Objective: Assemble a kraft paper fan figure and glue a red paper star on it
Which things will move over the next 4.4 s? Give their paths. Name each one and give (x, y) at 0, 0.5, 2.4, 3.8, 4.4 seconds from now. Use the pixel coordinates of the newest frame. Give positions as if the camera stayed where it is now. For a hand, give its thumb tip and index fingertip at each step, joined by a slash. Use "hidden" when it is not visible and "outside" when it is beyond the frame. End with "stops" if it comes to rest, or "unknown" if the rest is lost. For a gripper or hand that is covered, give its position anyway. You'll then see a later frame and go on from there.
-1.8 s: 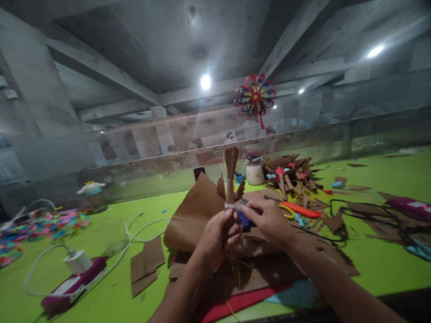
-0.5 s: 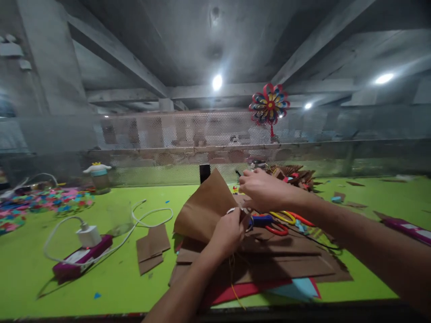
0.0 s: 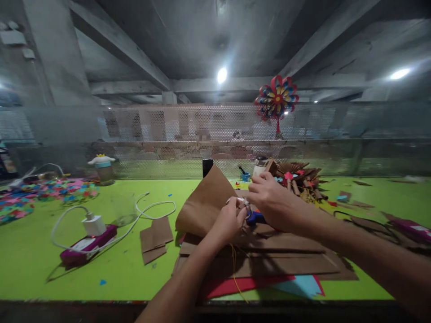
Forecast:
kraft paper fan figure: (244, 201) (242, 192) (233, 184) (243, 192) (240, 190)
orange-handled scissors: (276, 218) (275, 213) hidden (294, 215) (288, 218)
left hand: (248, 208)/(244, 211) (241, 198)/(243, 206) (237, 195)/(237, 197) (242, 209)/(240, 207) (245, 208)/(238, 205)
right hand: (252, 203)/(253, 208) (281, 219)/(280, 227) unknown

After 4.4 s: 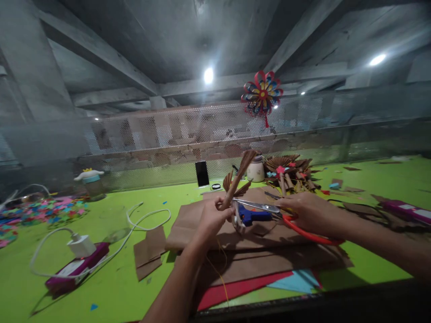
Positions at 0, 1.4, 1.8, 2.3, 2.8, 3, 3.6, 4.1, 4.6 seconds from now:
kraft paper fan figure: (231, 192) (224, 191) (232, 193) (241, 194) (221, 189) (212, 190) (212, 191) (215, 189) (220, 187)
white tape roll: (238, 218) (243, 224) (251, 241) (262, 252) (243, 223) (234, 214) (232, 215) (246, 192) (253, 185)
orange-handled scissors: (281, 214) hidden hidden hidden (264, 202) stops
left hand: (237, 210)/(231, 207) (242, 214)/(235, 211) (250, 226)/(245, 224) (256, 236)/(253, 232) (242, 210)/(236, 209) (233, 205)/(228, 204) (230, 208)/(225, 205) (224, 196)/(223, 200) (225, 197)/(227, 199)
right hand: (285, 216)/(276, 210) (232, 199)/(230, 200) (233, 203)/(231, 203) (247, 211)/(238, 208) (248, 186)/(247, 193) (248, 191)/(244, 196) (232, 219)/(234, 222) (242, 198)/(245, 201) (253, 192)/(253, 194)

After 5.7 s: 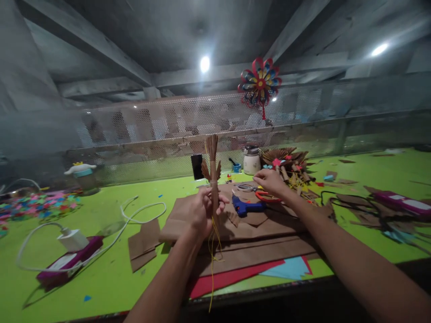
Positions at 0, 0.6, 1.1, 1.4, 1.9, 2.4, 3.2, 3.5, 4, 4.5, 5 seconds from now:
kraft paper fan figure: (214, 182) (227, 180) (231, 181) (232, 185) (240, 186) (239, 187) (241, 186) (241, 186) (244, 189) (246, 194) (238, 191)
left hand: (214, 190)/(220, 193) (228, 192)/(228, 195) (229, 194)/(232, 198) (227, 194)/(236, 198) (238, 200)/(242, 204) (239, 201)/(243, 205) (241, 204)/(237, 201) (238, 205)/(233, 201) (241, 204)/(244, 208) (244, 208)/(245, 211) (237, 203)/(240, 202)
right hand: (255, 179)/(254, 180) (241, 179)/(239, 182) (247, 171)/(247, 170) (255, 164)/(249, 169) (246, 179)/(242, 180) (243, 180)/(243, 183) (249, 172)/(244, 170) (248, 175)/(246, 172) (250, 176)/(247, 175) (252, 177)/(249, 175) (258, 164)/(251, 173)

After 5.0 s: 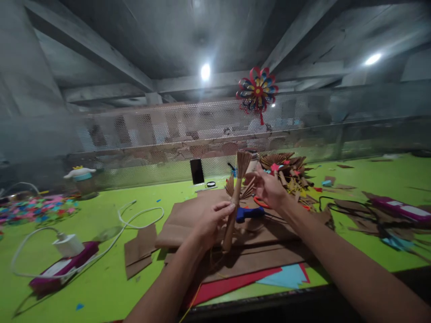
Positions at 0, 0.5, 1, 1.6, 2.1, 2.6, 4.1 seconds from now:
kraft paper fan figure: (236, 196) (218, 187) (214, 182) (211, 181) (204, 183) (208, 185) (200, 186)
left hand: (234, 207)/(237, 207) (215, 195)/(223, 194) (216, 195)/(217, 192) (215, 191)/(217, 191) (210, 191)/(210, 193) (213, 193)/(213, 196) (208, 191)/(208, 196)
right hand: (255, 168)/(248, 177) (223, 213)/(220, 214) (230, 207)/(224, 210) (226, 214)/(227, 222) (222, 223)/(226, 232) (232, 205)/(231, 210) (211, 245)/(226, 260)

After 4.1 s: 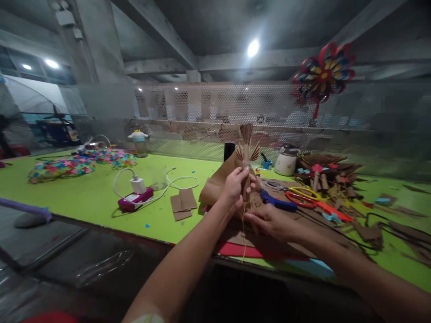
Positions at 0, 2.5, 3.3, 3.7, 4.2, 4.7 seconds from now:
kraft paper fan figure: (246, 161) (254, 161) (264, 163) (275, 166) (274, 167) (272, 169)
left hand: (254, 167)/(251, 172) (259, 171)/(259, 176) (264, 175)/(262, 175) (265, 182)/(265, 175) stops
right hand: (248, 213)/(258, 229) (269, 176)/(259, 167) (297, 161)/(291, 161) (283, 164)/(281, 158) (286, 166)/(283, 165) (279, 175)/(276, 169)

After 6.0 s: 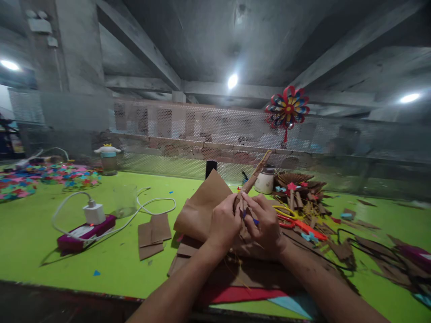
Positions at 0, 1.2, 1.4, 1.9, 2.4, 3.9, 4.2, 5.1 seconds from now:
kraft paper fan figure: (247, 187) (245, 202) (241, 194) (245, 185) (229, 180) (163, 224) (160, 231) (160, 231)
large kraft paper sheet: (204, 206) (204, 206) (204, 206) (204, 206) (204, 206) (219, 227) (219, 232) (224, 223)
left hand: (241, 204)/(244, 198) (246, 212)/(245, 210) (243, 201)/(242, 208) (245, 200)/(243, 204) (234, 192)/(231, 196) (166, 222)/(159, 225) (196, 286)/(216, 258) (195, 236)/(196, 239)
right hand: (248, 214)/(243, 193) (251, 208)/(244, 191) (272, 188)/(269, 182) (262, 190)/(261, 190) (265, 189)/(258, 193) (221, 262)/(213, 248) (239, 293)/(213, 262) (249, 300)/(243, 298)

